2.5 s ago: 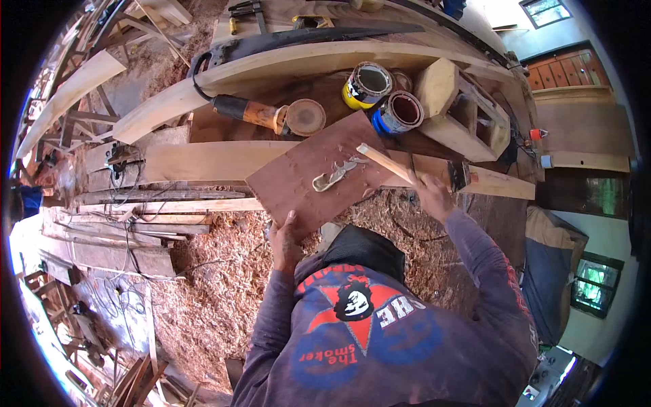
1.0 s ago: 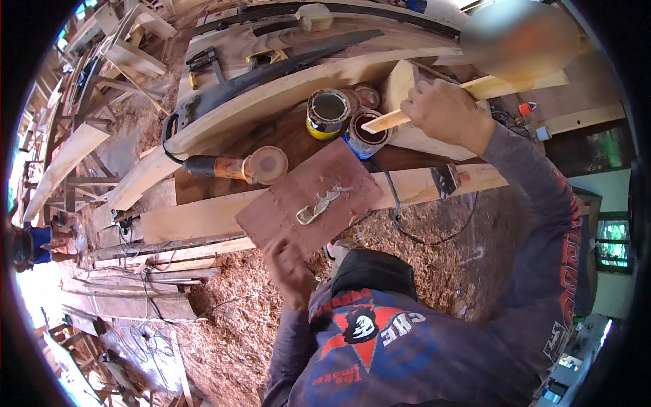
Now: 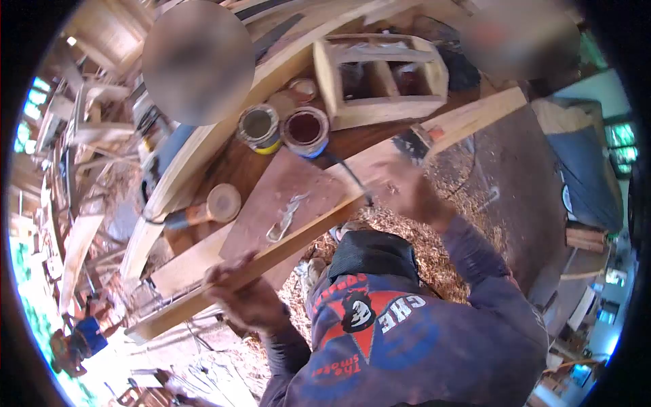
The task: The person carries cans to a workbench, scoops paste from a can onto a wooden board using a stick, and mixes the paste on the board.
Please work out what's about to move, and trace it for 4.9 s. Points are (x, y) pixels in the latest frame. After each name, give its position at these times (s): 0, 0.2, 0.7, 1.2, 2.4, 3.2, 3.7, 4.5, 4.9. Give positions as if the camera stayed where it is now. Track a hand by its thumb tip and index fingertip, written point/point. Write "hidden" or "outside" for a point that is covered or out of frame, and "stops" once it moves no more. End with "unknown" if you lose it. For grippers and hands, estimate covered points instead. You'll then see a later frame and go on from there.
long pale wooden stick: (254, 270) (217, 335) (206, 338) (195, 295) (263, 313) (206, 262) stops
short orange-brown wooden stick: (435, 134) (435, 134) (435, 134) (430, 139) (456, 183) (439, 166) (299, 142) hidden hidden
left hand: (206, 301)/(211, 267) (171, 383)/(163, 359) (168, 363)/(166, 337) (194, 304)/(197, 300) (258, 314)/(260, 308) (223, 262)/(214, 242) (266, 216)/(287, 208) (322, 134)/(280, 130) (318, 136)/(276, 132)
right hand: (373, 188)/(373, 173) (438, 140)/(439, 145) (392, 161)/(411, 153) (430, 132)/(428, 130) (446, 123)/(446, 120) (442, 158)/(440, 151) (331, 128)/(325, 126) (299, 128)/(302, 124) (309, 116)/(309, 112)

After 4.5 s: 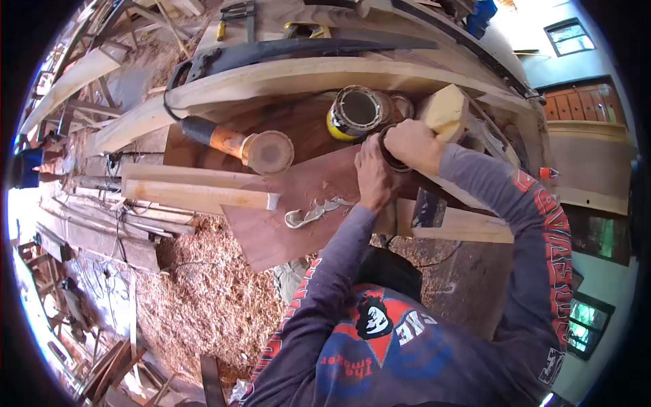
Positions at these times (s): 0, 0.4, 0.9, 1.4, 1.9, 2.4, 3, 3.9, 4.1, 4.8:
short orange-brown wooden stick: hidden hidden hidden (402, 150) (423, 144) (456, 178) (412, 190) (420, 204) (407, 210) (491, 173)
left hand: (410, 168)/(380, 134) (405, 167)/(377, 133) (404, 168)/(376, 134) (399, 168)/(378, 135) (407, 175)/(376, 135) (335, 250)/(315, 205) (204, 266)/(187, 247) (205, 253)/(193, 238) stops
right hand: (396, 146)/(399, 145) (408, 143)/(410, 139) (404, 152)/(410, 143) (401, 154)/(407, 145) (420, 146)/(430, 137) (454, 175)/(463, 178) (415, 190)/(418, 189) (424, 190)/(416, 189) (411, 194)/(401, 198) (490, 194)/(487, 177)

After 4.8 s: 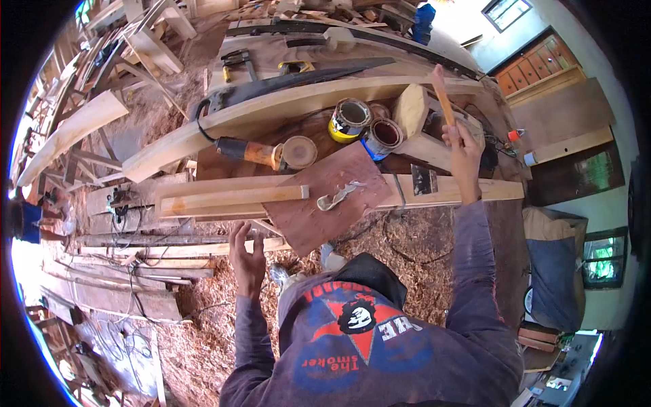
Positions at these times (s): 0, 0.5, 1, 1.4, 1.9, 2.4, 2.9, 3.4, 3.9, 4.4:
long pale wooden stick: (235, 198) (235, 198) (235, 198) (235, 198) (235, 198) (235, 198) (235, 198) (236, 199) (250, 221) (298, 273)
short orange-brown wooden stick: (448, 112) (357, 213) (380, 210) (395, 200) (384, 202) (395, 197) (402, 194) (391, 209) (390, 203) (375, 231)
left hand: (259, 235)/(247, 225) (296, 236)/(297, 237) (294, 233)/(300, 234) (294, 232)/(298, 232) (295, 231)/(296, 232) (293, 233)/(292, 232) (295, 232)/(296, 231) (268, 210)/(265, 186) (279, 217)/(274, 201) (314, 264)/(312, 260)
right hand: (453, 126)/(448, 120) (362, 217)/(364, 216) (382, 215)/(391, 213) (394, 202)/(407, 202) (386, 210)/(380, 197) (397, 203)/(389, 192) (403, 201)/(398, 189) (393, 215)/(386, 222) (389, 207)/(385, 209) (377, 234)/(375, 234)

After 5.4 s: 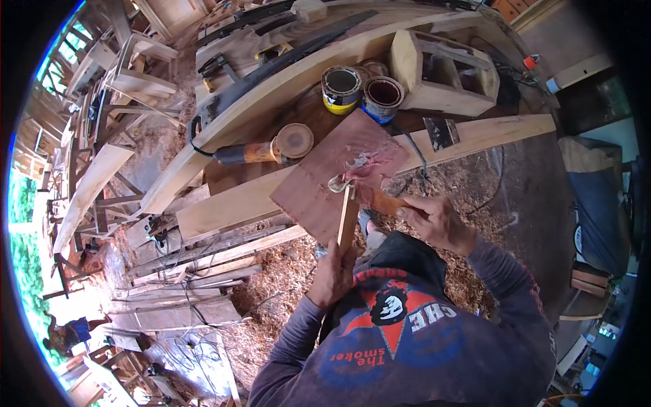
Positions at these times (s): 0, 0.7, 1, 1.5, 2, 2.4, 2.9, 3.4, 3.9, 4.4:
long pale wooden stick: (339, 254) (317, 254) (321, 261) (293, 246) (320, 256) (311, 247) (290, 245) (277, 269) (272, 288) (285, 266)
short orange-brown wooden stick: (397, 207) (360, 211) (355, 200) (368, 207) (369, 219) (401, 218) (413, 209) (390, 192) (285, 240) (296, 243)
left hand: (351, 253)/(346, 239) (327, 240)/(324, 230) (332, 251)/(329, 240) (300, 239)/(287, 234) (327, 246)/(317, 248) (323, 245)/(317, 233) (307, 248)/(312, 226) (289, 255)/(274, 243) (266, 300)/(251, 297) (284, 263)/(258, 266)
right hand: (401, 215)/(402, 204) (366, 219)/(366, 216) (356, 208)/(353, 209) (375, 215)/(376, 227) (373, 227)/(372, 224) (407, 225)/(404, 229) (425, 211)/(420, 205) (390, 196)/(393, 197) (286, 240)/(295, 246) (299, 242)/(300, 254)

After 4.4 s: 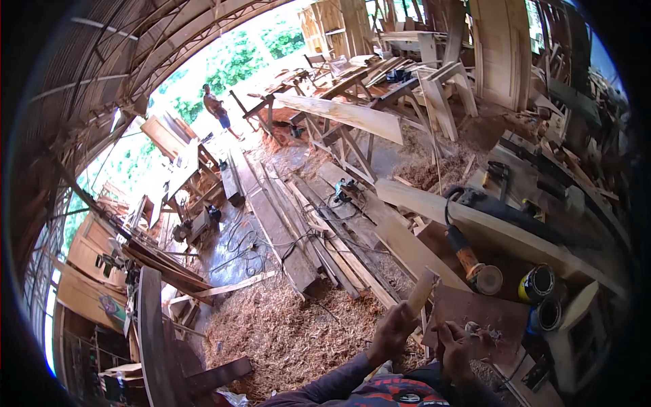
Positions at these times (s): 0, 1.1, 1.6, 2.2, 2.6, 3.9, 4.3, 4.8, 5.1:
long pale wooden stick: (401, 322) (381, 323) (327, 325) (338, 317) (410, 320) (436, 330) stops
short orange-brown wooden stick: (440, 324) (432, 319) (413, 286) (411, 325) (472, 341) (509, 317) (475, 330) (499, 344) (474, 333)
left hand: (418, 321)/(407, 305) (398, 323)/(389, 301) (340, 323)/(333, 309) (354, 317)/(347, 299) (425, 323)/(422, 303) (451, 334)/(447, 319) (450, 325)/(444, 317) (452, 328)/(447, 325) (450, 329)/(448, 325)
right hand: (443, 325)/(433, 330) (435, 321)/(429, 329) (419, 299)/(415, 302) (412, 328)/(407, 333) (472, 348)/(466, 351) (500, 331)/(489, 334) (476, 340)/(470, 341) (495, 355)/(489, 354) (471, 343)/(470, 342)

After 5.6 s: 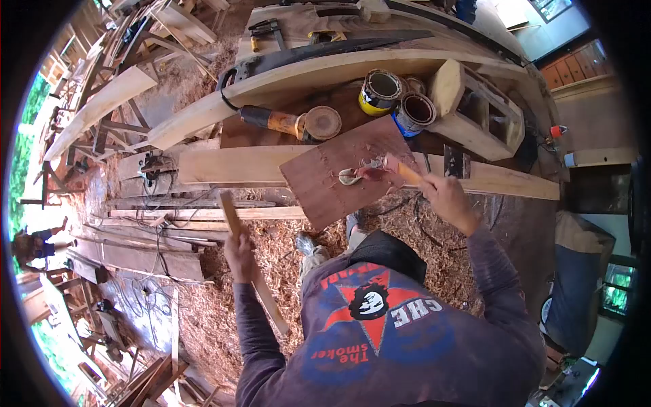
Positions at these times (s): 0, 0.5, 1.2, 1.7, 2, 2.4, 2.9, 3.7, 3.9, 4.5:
long pale wooden stick: (250, 263) (250, 297) (288, 212) hidden hidden hidden hidden hidden hidden hidden
short orange-brown wooden stick: (418, 178) (430, 164) (425, 161) (419, 158) (391, 166) (376, 167) (391, 177) (414, 156) (424, 157) (368, 158)
left hand: (244, 228)/(246, 232) (259, 288)/(253, 288) (301, 226)/(295, 210) (322, 200)/(308, 190) (320, 202)/(307, 196) (321, 201)/(304, 197) (319, 202)/(299, 196) (319, 203)/(300, 194) (319, 202)/(300, 197) (321, 201)/(302, 201)
right hand: (421, 185)/(424, 182) (432, 160)/(444, 169) (425, 158)/(436, 162) (424, 156)/(428, 153) (391, 165)/(396, 165) (380, 170)/(382, 162) (409, 187)/(384, 175) (423, 167)/(417, 161) (425, 154)/(431, 160) (369, 155)/(370, 158)

